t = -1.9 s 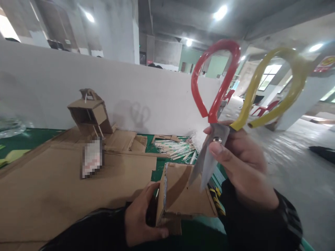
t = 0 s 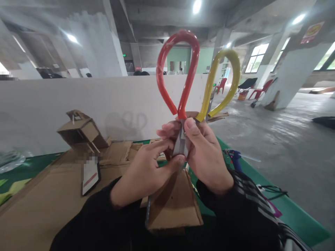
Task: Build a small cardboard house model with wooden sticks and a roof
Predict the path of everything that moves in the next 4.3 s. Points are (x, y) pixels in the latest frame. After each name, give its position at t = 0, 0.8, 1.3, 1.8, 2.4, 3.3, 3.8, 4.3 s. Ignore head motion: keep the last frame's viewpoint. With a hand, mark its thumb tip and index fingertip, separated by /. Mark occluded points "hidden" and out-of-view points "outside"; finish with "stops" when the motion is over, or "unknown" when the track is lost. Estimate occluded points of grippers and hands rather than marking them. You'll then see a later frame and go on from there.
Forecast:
scissors with red and yellow handles: (187, 119) (177, 127) (179, 126) (177, 131) (175, 135) (167, 130) (168, 135) (168, 137)
left hand: (181, 155)/(175, 162) (181, 157)/(172, 163) (177, 156)/(170, 167) (181, 159)/(176, 169) (171, 164)/(170, 173) (167, 158)/(167, 170) (170, 162)/(171, 172) (170, 165)/(173, 173)
right hand: (189, 118)/(179, 124) (175, 127)/(170, 133) (177, 124)/(176, 136) (165, 135)/(171, 140) (161, 145)/(168, 148) (163, 151)/(171, 149) (162, 153)/(157, 136) (162, 160)/(155, 132)

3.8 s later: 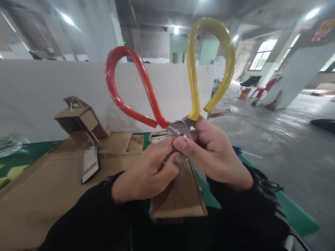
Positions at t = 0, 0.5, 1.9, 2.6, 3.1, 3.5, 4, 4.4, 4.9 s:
scissors with red and yellow handles: (180, 123) (180, 126) (169, 136) (174, 147) (185, 159) (180, 142) (177, 154) (185, 160) (180, 159)
left hand: (179, 153)/(180, 163) (180, 156)/(182, 165) (177, 179)/(178, 174) (170, 226)/(177, 189) (169, 233)/(174, 191) (169, 227)/(172, 188) stops
right hand: (174, 142)/(167, 124) (176, 149)/(167, 118) unknown

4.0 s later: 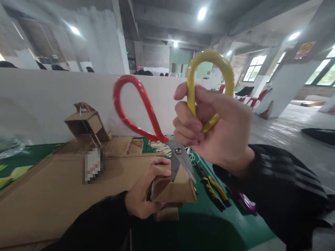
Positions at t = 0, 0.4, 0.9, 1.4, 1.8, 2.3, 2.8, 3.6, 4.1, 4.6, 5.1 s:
cardboard house model with wooden sticks and printed roof: (173, 190) (175, 191) (173, 190) (173, 189) (175, 191) (174, 191) (174, 190) (170, 197) (170, 198) (168, 197) (170, 190)
scissors with red and yellow handles: (175, 142) (180, 147) (177, 145) (176, 142) (178, 147) (180, 133) (182, 133) (168, 154) (170, 153) (168, 147) (180, 132)
left hand: (167, 205)/(170, 177) (168, 207)/(172, 178) (167, 205)/(170, 177) (167, 204)/(170, 177) (168, 207)/(172, 178) (166, 207)/(171, 177) (167, 207)/(170, 177) (162, 200)/(168, 170) (162, 201)/(169, 171) (159, 202)/(167, 171) (166, 189)/(167, 166)
right hand: (194, 85)/(189, 99) (190, 95)/(193, 106) (192, 95)/(194, 106) (190, 93)/(190, 104) (187, 92)/(183, 102) (193, 77)/(185, 83) (205, 72)/(196, 77) (154, 78)/(154, 102) (153, 87)/(159, 104) (164, 87)/(163, 102) (203, 69)/(199, 82)

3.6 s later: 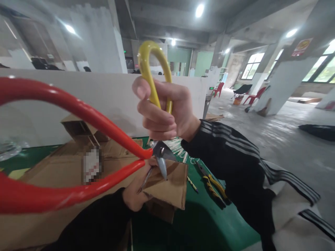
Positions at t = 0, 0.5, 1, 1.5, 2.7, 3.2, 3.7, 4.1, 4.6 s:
cardboard house model with wooden sticks and printed roof: (165, 192) (165, 193) (163, 191) (164, 185) (121, 217) (118, 214) (138, 133) (132, 138) (149, 159)
scissors with red and yellow handles: (158, 148) (160, 148) (158, 142) (167, 126) (203, 144) (163, 168) (174, 145) (169, 149) (200, 141)
left hand: (156, 194)/(163, 166) (156, 195)/(164, 167) (153, 196)/(162, 167) (160, 183)/(162, 162) (147, 179)/(143, 169) (151, 161)/(145, 149) (113, 138)/(128, 136) (144, 152)/(136, 146) (152, 171)/(146, 158)
right hand: (143, 75)/(141, 98) (143, 85)/(146, 100) (154, 85)/(150, 98) (186, 66)/(181, 78) (210, 124)/(208, 117) (168, 182)/(161, 172) (168, 149)/(171, 146) (162, 154)/(163, 148) (259, 115)/(217, 122)

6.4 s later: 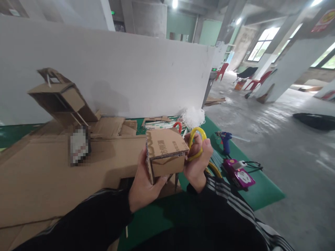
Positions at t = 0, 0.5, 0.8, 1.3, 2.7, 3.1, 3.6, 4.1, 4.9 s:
cardboard house model with wooden sticks and printed roof: (165, 160) (166, 161) (166, 160) (167, 161) (163, 160) (162, 159) (157, 156) (161, 157) (167, 163)
scissors with red and yellow handles: (185, 151) (187, 149) (188, 149) (187, 150) (188, 162) (186, 164) (179, 150) (185, 160) (188, 165)
left hand: (166, 173)/(146, 147) (166, 173)/(147, 146) (166, 173)/(147, 146) (167, 175)/(147, 147) (162, 170)/(146, 146) (162, 168)/(148, 147) (158, 163)/(144, 144) (161, 167)/(144, 144) (167, 175)/(148, 148)
right hand: (207, 136)/(187, 138) (214, 131)/(192, 133) (214, 132)/(193, 134) (213, 133)/(191, 135) (225, 144)/(207, 145) (227, 147)/(205, 146) (200, 118)/(185, 126) (214, 135)/(199, 138) (188, 156)/(203, 144)

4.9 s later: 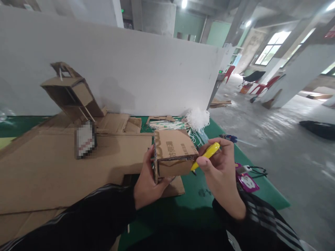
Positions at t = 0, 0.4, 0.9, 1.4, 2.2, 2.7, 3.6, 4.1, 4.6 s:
cardboard house model with wooden sticks and printed roof: (172, 162) (173, 162) (172, 161) (172, 161) (172, 161) (173, 161) (174, 160) (133, 164) (95, 168)
scissors with red and yellow handles: (195, 165) (195, 164) (193, 164) (190, 171) (181, 175) (183, 174) (208, 187) (189, 173) (181, 166)
right hand: (196, 156)/(210, 145) (207, 153)/(205, 142) (207, 158)/(202, 140) (199, 188)/(201, 154) (185, 176)/(197, 169) (192, 168)/(203, 168) (264, 196)/(268, 196) unknown

